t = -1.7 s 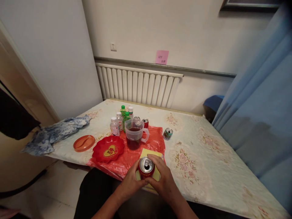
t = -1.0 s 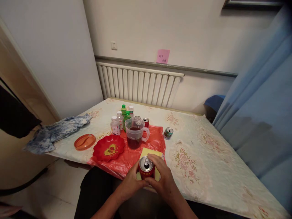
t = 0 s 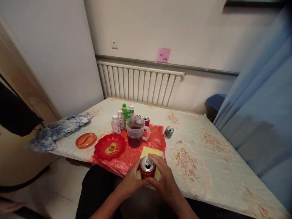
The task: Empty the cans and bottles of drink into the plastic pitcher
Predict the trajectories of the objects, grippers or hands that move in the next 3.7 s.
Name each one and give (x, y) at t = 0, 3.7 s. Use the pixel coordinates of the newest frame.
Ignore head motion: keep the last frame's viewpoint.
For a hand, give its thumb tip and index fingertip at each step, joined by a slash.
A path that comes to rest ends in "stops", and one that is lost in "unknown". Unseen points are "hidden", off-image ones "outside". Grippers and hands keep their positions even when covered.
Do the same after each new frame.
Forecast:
red drink can: (147, 167) (121, 129)
left hand: (153, 181)/(149, 159) (123, 133)/(118, 127)
right hand: (147, 177)/(147, 158) (149, 149)/(151, 151)

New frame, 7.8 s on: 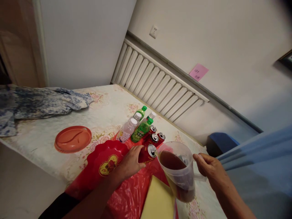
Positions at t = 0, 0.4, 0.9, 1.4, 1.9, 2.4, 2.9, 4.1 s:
right hand: (193, 154)/(203, 168) (192, 154)/(203, 168) (192, 154)/(203, 168) (192, 155)/(203, 168) (192, 155)/(204, 167) (192, 155)/(204, 167) (192, 155)/(203, 166) (198, 161)/(203, 176)

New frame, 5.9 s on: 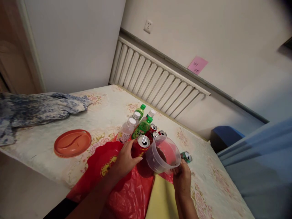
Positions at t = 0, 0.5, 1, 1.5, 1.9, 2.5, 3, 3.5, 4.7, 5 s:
red drink can: (141, 145) (138, 155) (150, 191) (182, 211) outside outside outside (204, 213) (198, 164) (198, 163)
left hand: (138, 155)/(136, 140) (137, 166)/(134, 147) (150, 211)/(145, 179) outside/(177, 201) outside/(191, 212) outside/(195, 215) outside/(195, 210) (167, 205)/(168, 200) (157, 191)/(161, 188) (157, 191)/(161, 187)

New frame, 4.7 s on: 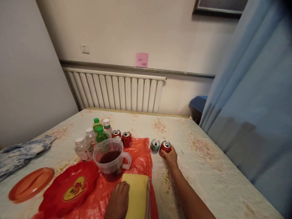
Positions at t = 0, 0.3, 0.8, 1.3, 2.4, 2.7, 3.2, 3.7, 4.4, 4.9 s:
left hand: (125, 192)/(130, 187) (125, 192)/(129, 186) (125, 192)/(129, 186) (126, 191)/(130, 187) (126, 192)/(130, 188) (126, 191)/(130, 188) (126, 191)/(130, 188) (126, 192)/(130, 188) (126, 192)/(130, 191) (129, 201)/(133, 193)
right hand: (162, 150)/(167, 144) (162, 149)/(166, 143) (161, 152)/(165, 146) (161, 154)/(165, 148) (161, 151)/(165, 144) (161, 151)/(165, 145) (162, 153)/(165, 147) (162, 155)/(165, 148) (168, 172)/(169, 165) (167, 182)/(166, 178)

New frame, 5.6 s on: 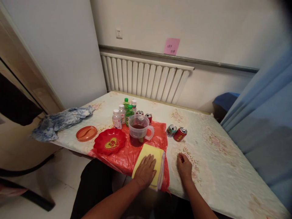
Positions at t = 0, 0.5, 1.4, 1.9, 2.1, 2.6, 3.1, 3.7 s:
left hand: (156, 171)/(157, 160) (157, 170)/(156, 158) (153, 163)/(154, 153) (153, 163)/(154, 153) (153, 163)/(154, 153) (152, 162)/(154, 154) (132, 145)/(134, 146) (121, 125)/(123, 124)

